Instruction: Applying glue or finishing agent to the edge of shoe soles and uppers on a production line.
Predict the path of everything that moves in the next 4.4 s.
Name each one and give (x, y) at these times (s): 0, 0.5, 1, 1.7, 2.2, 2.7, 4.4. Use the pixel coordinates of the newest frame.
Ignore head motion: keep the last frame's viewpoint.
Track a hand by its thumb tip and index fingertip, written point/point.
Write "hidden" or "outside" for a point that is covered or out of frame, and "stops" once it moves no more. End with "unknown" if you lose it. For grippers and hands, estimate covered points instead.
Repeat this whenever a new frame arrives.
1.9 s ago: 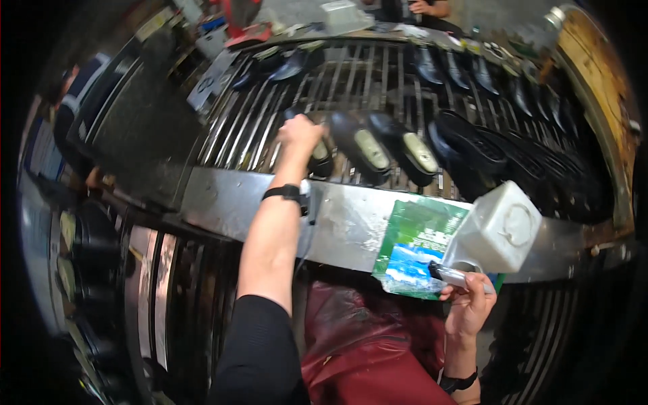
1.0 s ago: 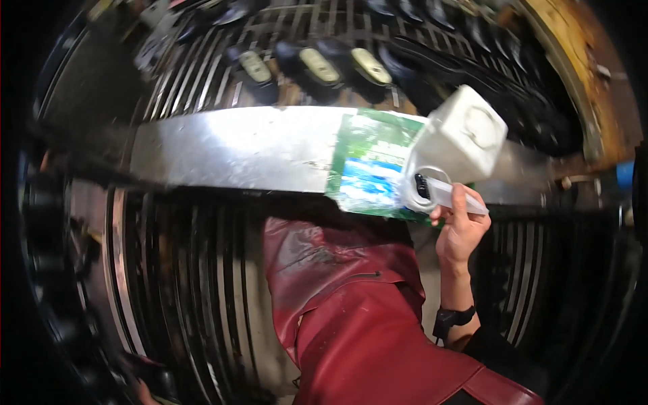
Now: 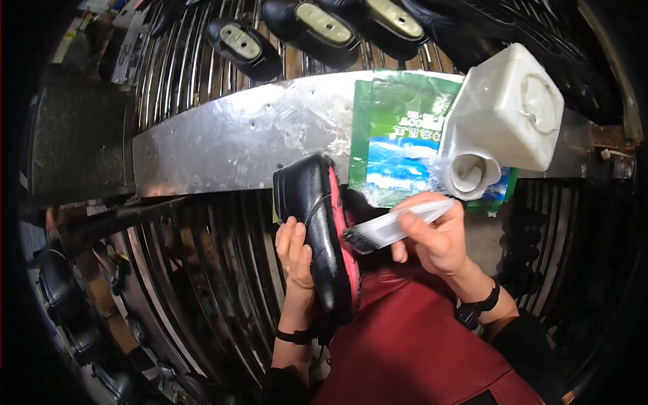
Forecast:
white-handled glue brush: (397, 225) (364, 150) (392, 346) (410, 335) (409, 169) (477, 191) (453, 338)
black leather shoe on last: (319, 233) (322, 235) (323, 237) (328, 225) (288, 132) (332, 214) (323, 217)
left hand: (329, 243)/(305, 244) (315, 250)/(308, 242) (334, 236)/(302, 232) (318, 212)/(287, 180) (306, 187)/(271, 126) (319, 259)/(300, 211) (284, 217)/(307, 188)
right hand: (405, 217)/(396, 215) (355, 143)/(356, 149) (392, 358)/(384, 345) (403, 346)/(401, 338) (405, 186)/(400, 162) (478, 185)/(472, 184) (449, 345)/(433, 339)

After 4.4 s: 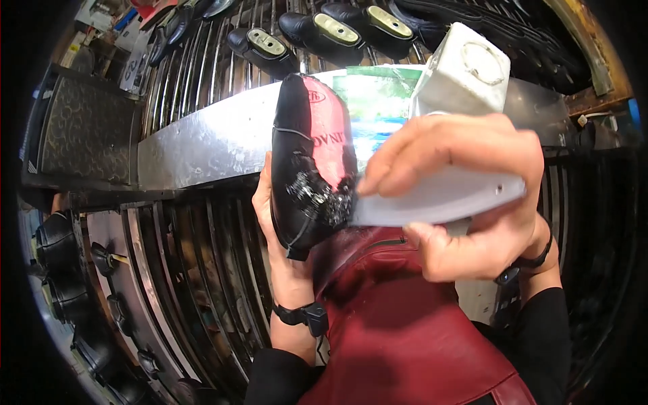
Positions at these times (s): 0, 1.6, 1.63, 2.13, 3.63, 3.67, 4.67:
white-handled glue brush: (425, 200) (403, 127) (406, 125) (435, 132) (338, 117) (337, 115) (395, 223)
black leather shoe on last: (309, 167) (246, 54) stops
left hand: (275, 158)/(295, 139) (214, 127)/(209, 137) (219, 160)/(217, 166) outside (308, 209)/(304, 205) (308, 209)/(304, 204) (309, 198)/(303, 177)
right hand: (429, 224)/(401, 191) (416, 116)/(407, 119) (424, 115)/(414, 118) (447, 123)/(438, 119) (329, 114)/(333, 118) (330, 113)/(334, 117) (389, 226)/(386, 225)

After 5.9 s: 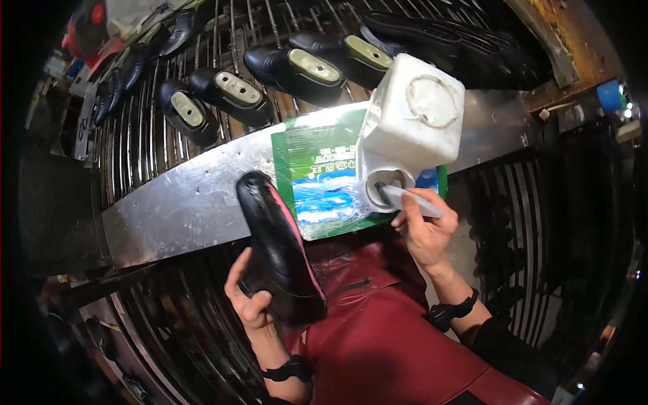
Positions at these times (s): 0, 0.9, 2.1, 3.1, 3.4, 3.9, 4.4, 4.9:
white-handled glue brush: (410, 200) (363, 324) (338, 187) (345, 205) (360, 208) (416, 195) (407, 202) (315, 251)
black leather shoe on last: (280, 251) (289, 262) (275, 240) (177, 125) stops
black leather shoe on last: hidden hidden hidden hidden hidden hidden (209, 332) (273, 275)
left hand: (266, 294)/(246, 248) (263, 288)/(269, 251) (278, 263)/(275, 240) (161, 157)/(147, 170) outside outside/(196, 404) (228, 337)/(198, 321) (269, 280)/(261, 276)
right hand: (406, 196)/(404, 193) (353, 330)/(353, 321) (333, 208)/(310, 189) (359, 186)/(355, 194) (366, 192)/(359, 195) (410, 191)/(411, 184) (404, 193)/(401, 193) (319, 240)/(315, 238)

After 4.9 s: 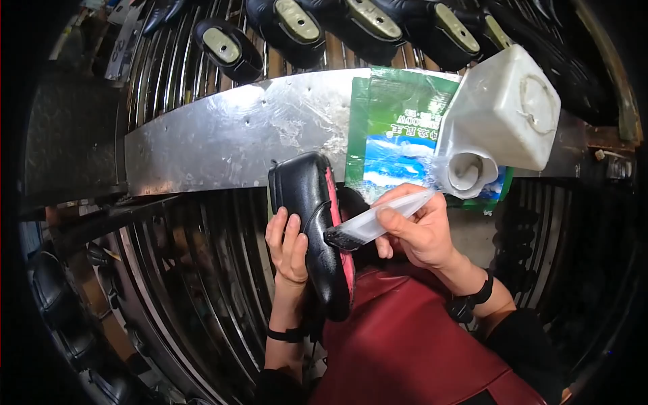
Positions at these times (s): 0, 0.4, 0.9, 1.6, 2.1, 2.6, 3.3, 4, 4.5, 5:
white-handled glue brush: (380, 220) (351, 136) (385, 337) (408, 331) (431, 174) (476, 190) (412, 294) (444, 318) (478, 160) (421, 200)
black leather shoe on last: (314, 233) (314, 235) (318, 243) (321, 229) (289, 126) (345, 223) (341, 236) (325, 231) (319, 192) (262, 166)
left hand: (306, 237)/(302, 232) (305, 237)/(302, 231) (304, 227)/(300, 218) (306, 202)/(282, 161) (298, 181)/(272, 124) (319, 268)/(307, 217) (304, 259)/(321, 220) (264, 208)/(302, 194) (276, 205)/(291, 176) (217, 163)/(231, 148)
right hand: (389, 209)/(382, 205) (346, 130)/(346, 136) (387, 344)/(376, 332) (399, 336)/(400, 333) (422, 177)/(422, 161) (489, 180)/(477, 182) (408, 296)/(407, 289) (441, 326)/(430, 319) (454, 192)/(434, 149) (445, 177)/(426, 184)

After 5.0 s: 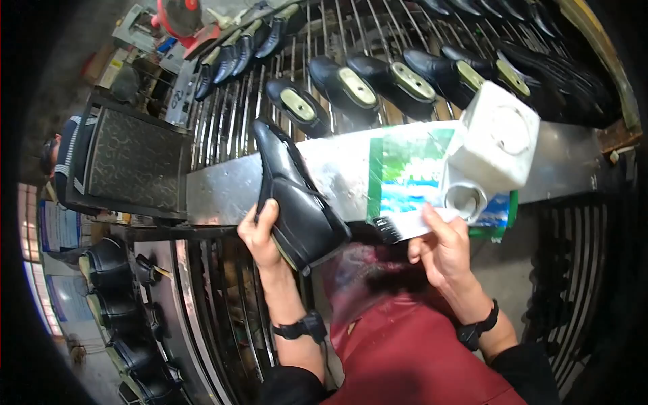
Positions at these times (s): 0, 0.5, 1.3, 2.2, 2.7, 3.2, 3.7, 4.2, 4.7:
white-handled glue brush: (413, 224) (440, 199) (468, 214) (470, 219) (393, 230) (394, 221) (398, 345) (413, 321) (408, 201)
black leather shoe on last: (297, 200) (259, 121) (276, 122) stops
black leather shoe on last: (106, 266) (106, 266) (110, 280) (339, 265) (352, 265) (353, 263) (355, 261) (360, 252) (335, 180)
left hand: (267, 200)/(277, 191) (265, 105)/(247, 108) (94, 248)/(94, 257) (332, 249)/(305, 243) (341, 261)/(339, 257) (341, 255)/(338, 251) (342, 253)/(337, 240) (340, 238)/(332, 215) (333, 221)/(320, 175)
right hand: (429, 204)/(417, 212) (455, 185)/(443, 193) (486, 204)/(477, 209) (468, 214)/(467, 213) (390, 227)/(389, 226) (392, 218)/(392, 222) (401, 342)/(393, 336) (404, 332)/(404, 316) (409, 219)/(400, 200)

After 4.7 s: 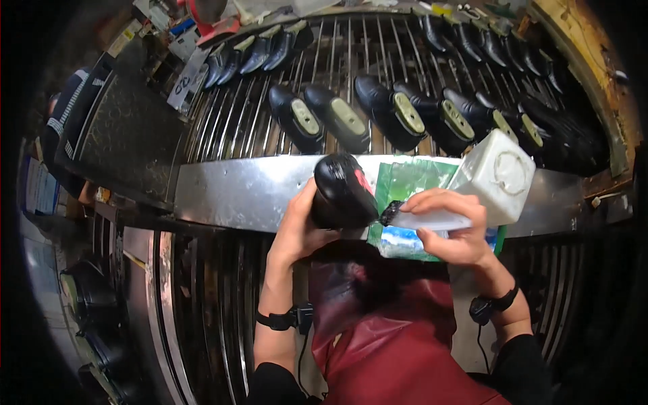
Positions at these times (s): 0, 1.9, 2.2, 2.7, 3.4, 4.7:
white-handled glue brush: (425, 218) (428, 319) (446, 302) (424, 182) (457, 233) (470, 232)
black leather shoe on last: (342, 192) (350, 247) (347, 241) (348, 235) (247, 128) (266, 120)
left hand: (337, 231)/(334, 184) (317, 243)/(340, 237) (325, 237)/(335, 223) (313, 245)/(333, 230) (251, 111)/(233, 110) (83, 188)/(65, 190)
right hand: (424, 234)/(418, 215) (419, 326)/(421, 312) (445, 315)/(432, 298) (426, 177)/(418, 179) (468, 228)/(462, 230) (491, 228)/(483, 222)

